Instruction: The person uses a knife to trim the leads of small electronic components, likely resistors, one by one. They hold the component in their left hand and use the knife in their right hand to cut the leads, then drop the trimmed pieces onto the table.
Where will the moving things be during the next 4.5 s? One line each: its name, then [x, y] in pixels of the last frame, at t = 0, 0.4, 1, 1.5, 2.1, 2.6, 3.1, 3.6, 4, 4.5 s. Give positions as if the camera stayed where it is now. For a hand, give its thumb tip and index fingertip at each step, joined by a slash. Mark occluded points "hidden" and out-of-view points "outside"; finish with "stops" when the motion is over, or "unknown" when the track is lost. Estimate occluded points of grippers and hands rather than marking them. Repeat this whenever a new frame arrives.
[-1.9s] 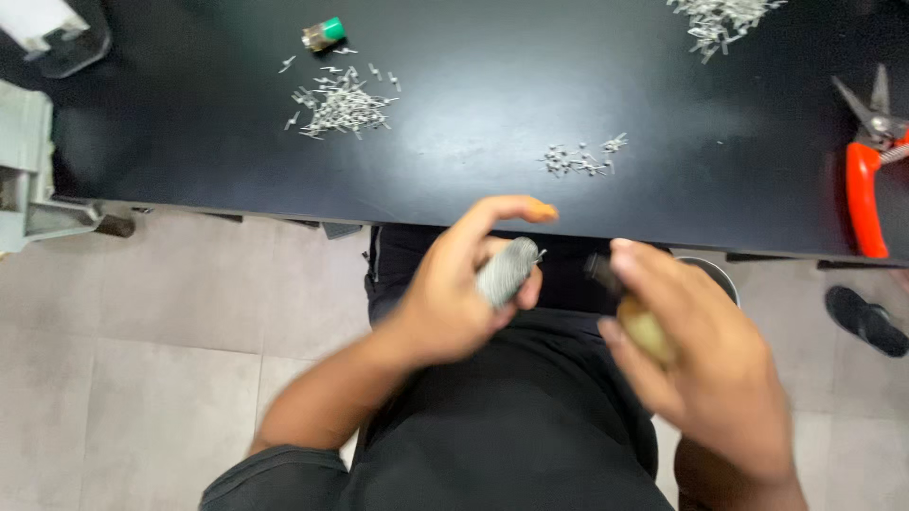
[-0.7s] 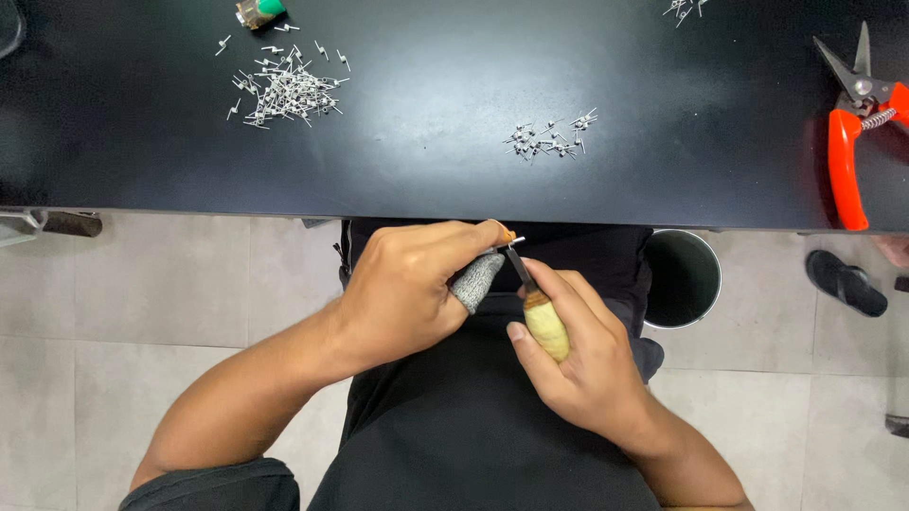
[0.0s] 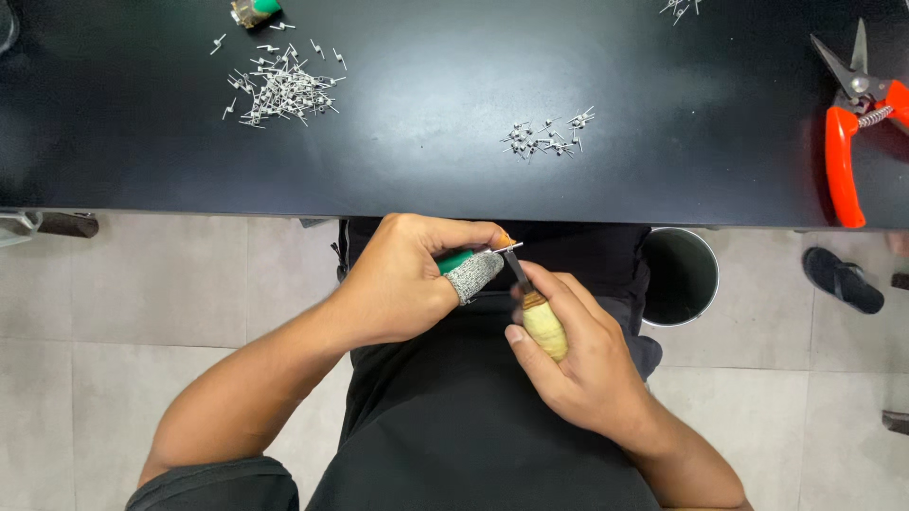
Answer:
knife with pale yellow wrapped handle: [535, 304] [546, 303] [545, 306] [551, 301] [540, 308] [541, 305] [592, 363] [575, 372] [575, 363] [568, 351]
green-handled pin holder: [457, 261] [450, 261] hidden hidden hidden [453, 288] hidden hidden hidden hidden
small silver component with leads: [508, 248] [500, 233] [509, 249] [498, 242] [494, 249] [491, 253] [486, 376] [485, 386] [489, 376] [492, 366]
left hand: [493, 265]/[516, 248] [495, 262]/[500, 235] [475, 267]/[502, 256] [484, 262]/[491, 252] [482, 273]/[486, 258] [486, 263]/[485, 253] [473, 381]/[467, 381] [474, 404]/[473, 392] [472, 376]/[467, 381] [476, 367]/[473, 363]
right hand: [515, 327]/[518, 265] [531, 327]/[527, 260] [527, 329]/[524, 260] [539, 325]/[526, 256] [533, 330]/[512, 269] [550, 321]/[523, 262] [587, 342]/[550, 350] [565, 359]/[533, 357] [569, 363]/[538, 347] [567, 367]/[536, 337]

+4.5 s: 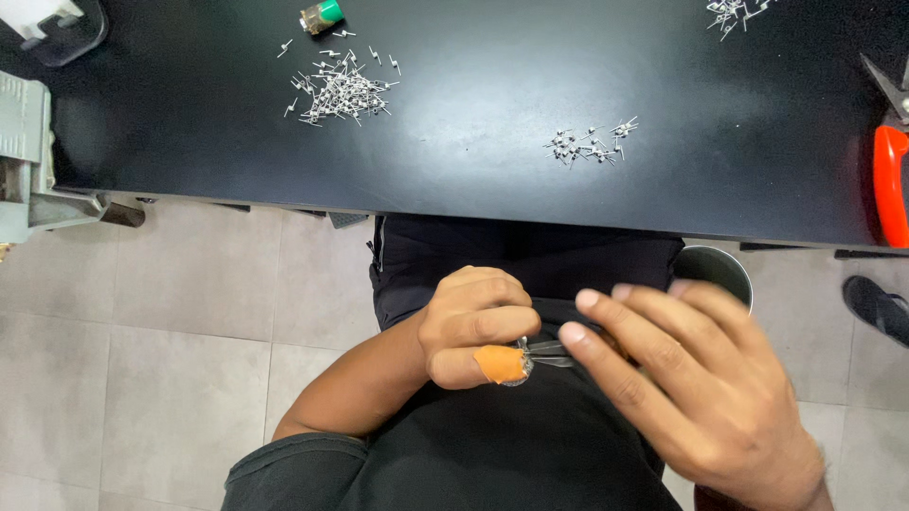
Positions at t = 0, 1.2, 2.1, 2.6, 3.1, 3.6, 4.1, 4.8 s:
knife with pale yellow wrapped handle: [605, 345] [733, 137] [670, 91] [696, 243] [653, 266] [650, 270] [643, 249] [590, 300]
green-handled pin holder: hidden [350, 148] [519, 237] [522, 249] [526, 262] [530, 275] [521, 268] [511, 262]
small silver component with leads: hidden hidden hidden [613, 245] [601, 247] [588, 249] [576, 250] [563, 239]
left hand: [514, 356]/[509, 353] [381, 112]/[363, 85] [554, 235]/[568, 200] [571, 246]/[606, 243] [554, 247]/[590, 239] [566, 279]/[584, 257] [562, 269]/[582, 242] [556, 261]/[570, 238]
right hand: [604, 360]/[573, 330] [679, 171]/[710, 110] [620, 125]/[638, 86] [612, 253]/[649, 227] [587, 259]/[618, 238] [583, 254]/[619, 239] [576, 263]/[633, 203] [568, 317]/[576, 257]

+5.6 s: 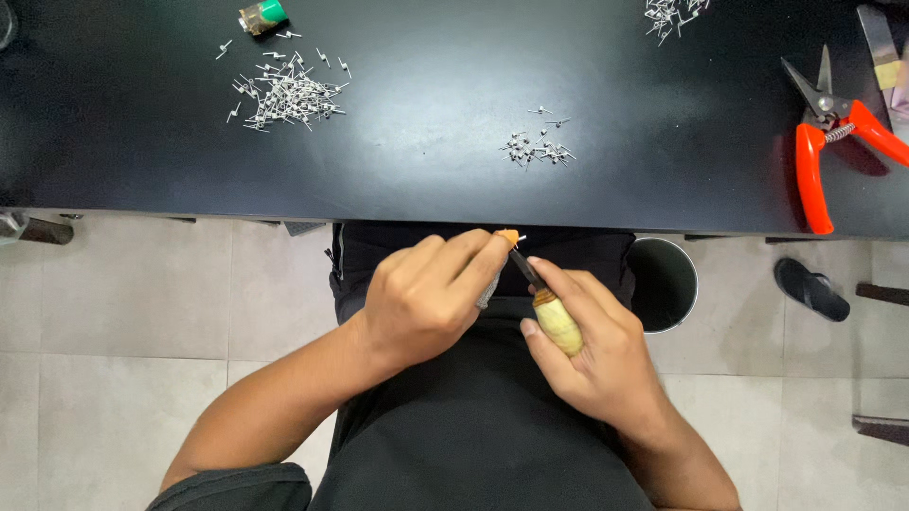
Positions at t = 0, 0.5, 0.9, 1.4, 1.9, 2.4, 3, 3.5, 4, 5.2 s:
knife with pale yellow wrapped handle: [548, 304] [550, 302] [550, 301] [550, 300] [553, 302] [544, 303] [584, 321] [567, 351] [677, 156] [619, 262]
green-handled pin holder: hidden hidden [464, 264] [456, 266] hidden hidden hidden hidden [312, 174] hidden
small silver component with leads: [518, 238] [521, 244] [514, 242] [503, 234] [510, 242] [494, 241] [491, 298] [487, 370] hidden hidden
left hand: [481, 251]/[511, 235] [512, 261]/[527, 253] [490, 266]/[519, 245] [497, 264]/[502, 234] [487, 259]/[505, 250] [495, 249]/[497, 253] [481, 358]/[479, 336] [474, 363]/[471, 371] [345, 133]/[326, 108] [536, 273]/[565, 260]
right hand: [529, 322]/[532, 264] [532, 317]/[536, 262] [532, 320]/[533, 262] [532, 320]/[533, 261] [534, 322]/[532, 261] [527, 318]/[525, 264] [563, 325]/[550, 315] [557, 350]/[532, 342] [596, 187]/[674, 79] [553, 265]/[583, 234]

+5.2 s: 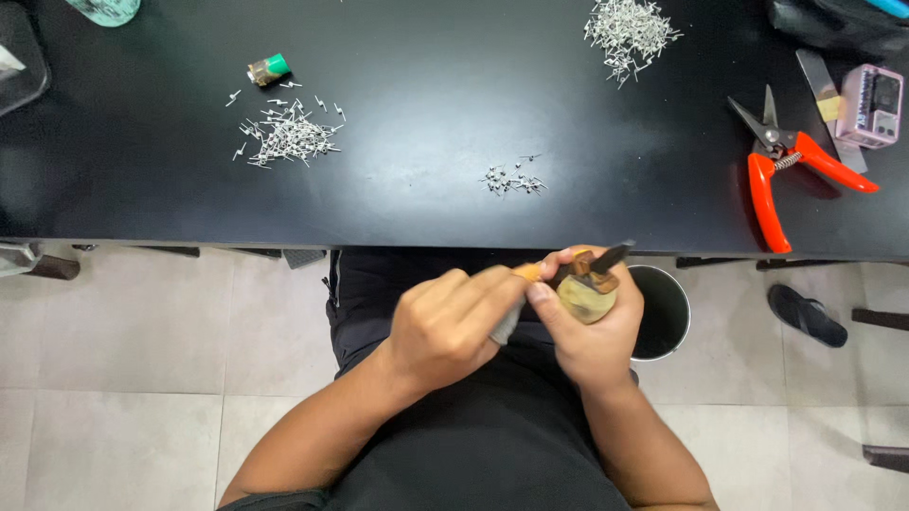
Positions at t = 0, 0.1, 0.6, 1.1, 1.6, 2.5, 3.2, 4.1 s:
knife with pale yellow wrapped handle: [591, 281] [561, 277] [520, 306] [520, 307] [519, 309] [522, 315] [526, 309] [516, 318]
green-handled pin holder: hidden hidden [443, 281] [441, 280] [438, 279] [440, 278] [441, 283] [455, 313]
small silver component with leads: hidden [501, 259] [484, 253] [486, 247] [483, 256] [486, 259] [477, 251] [472, 267]
left hand: [510, 290]/[535, 277] [489, 271]/[505, 255] [482, 275]/[487, 249] [443, 282]/[477, 243] [474, 272]/[486, 253] [455, 285]/[489, 266] [466, 273]/[467, 246] [466, 276]/[474, 271]
right hand: [531, 285]/[558, 256] [519, 303]/[560, 231] [501, 322]/[503, 271] [506, 321]/[508, 269] [503, 321]/[505, 274] [506, 332]/[507, 279] [509, 331]/[508, 276] [501, 335]/[495, 284]

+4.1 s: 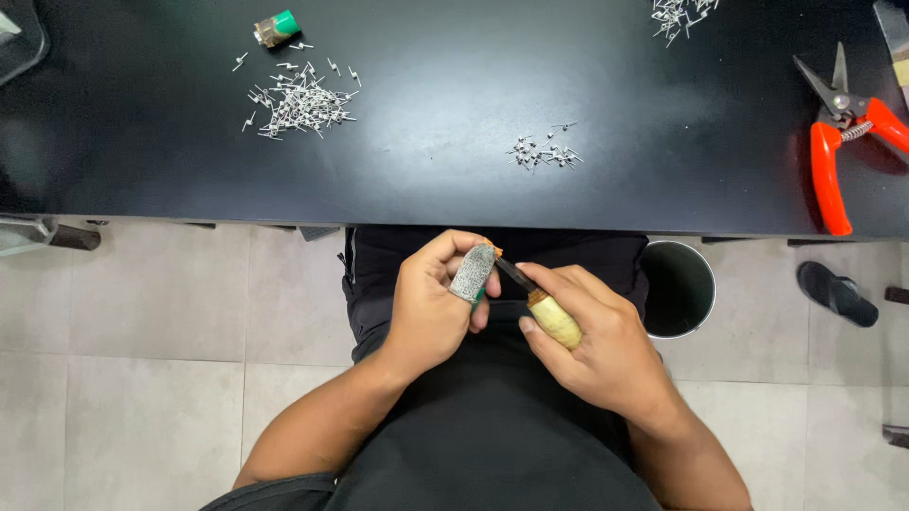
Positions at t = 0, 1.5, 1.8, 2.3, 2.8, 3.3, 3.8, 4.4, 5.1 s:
knife with pale yellow wrapped handle: [543, 305] [564, 316] [721, 158] [575, 102] [647, 243] [620, 258] [550, 290] stops
green-handled pin holder: [477, 298] hidden [323, 192] [290, 133] [349, 177] [406, 219] [460, 258] [462, 262] [464, 267]
small silver component with leads: [496, 250] [477, 345] hidden hidden hidden hidden hidden hidden hidden
small silver component with leads: hidden hidden hidden hidden [568, 263] [536, 245] [506, 228] [517, 222] [515, 236]
left hand: [490, 259]/[497, 253] [464, 359]/[463, 353] [348, 158]/[332, 121] [308, 114]/[289, 68] [512, 275]/[556, 264] [523, 260]/[561, 249] [502, 250]/[510, 221] [454, 241]/[502, 219] [497, 252]/[511, 233]
right hand: [526, 323]/[520, 269] [564, 317]/[541, 295] [655, 179]/[710, 106] [569, 135]/[569, 97] [574, 256]/[608, 218] [554, 257]/[585, 230] [522, 313]/[534, 253] [528, 308]/[531, 249] [530, 309]/[535, 256]

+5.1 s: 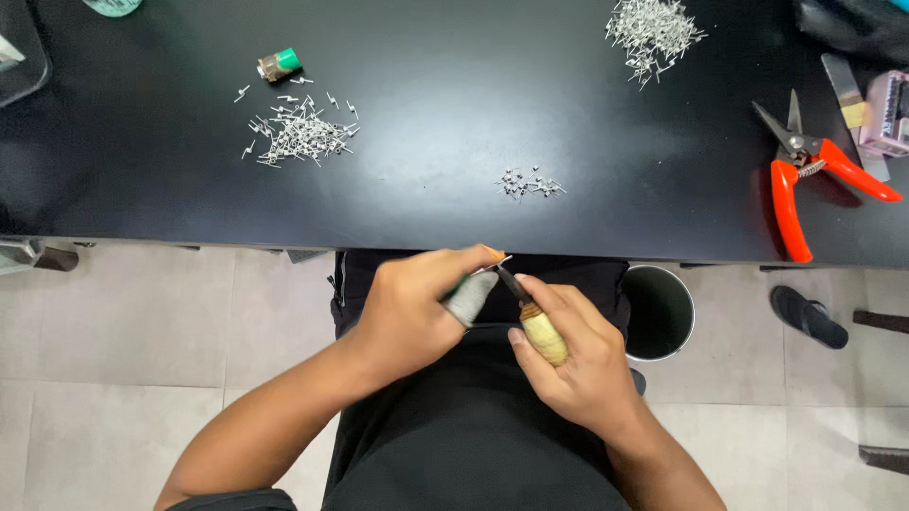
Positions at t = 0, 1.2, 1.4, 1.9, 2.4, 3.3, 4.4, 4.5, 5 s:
knife with pale yellow wrapped handle: [533, 314] [531, 318] [538, 315] [540, 318] [534, 326] [560, 371] [549, 369] [549, 368] [576, 346]
green-handled pin holder: [454, 290] [453, 285] [445, 284] [457, 302] [469, 319] hidden hidden hidden hidden
small silver component with leads: [503, 261] [501, 265] [492, 257] [500, 263] [488, 270] [481, 394] [482, 386] [483, 386] [475, 381]
left hand: [486, 276]/[499, 258] [474, 292]/[505, 270] [470, 286]/[497, 257] [461, 280]/[493, 269] [483, 283]/[492, 273] [472, 386]/[467, 393] [469, 386]/[465, 381] [472, 379]/[466, 380] [462, 375]/[448, 379]
right hand: [517, 331]/[522, 280] [515, 334]/[518, 282] [522, 335]/[523, 278] [523, 339]/[521, 281] [517, 344]/[511, 289] [553, 363]/[525, 366] [542, 366]/[526, 355] [543, 365]/[522, 356] [580, 365]/[559, 337]

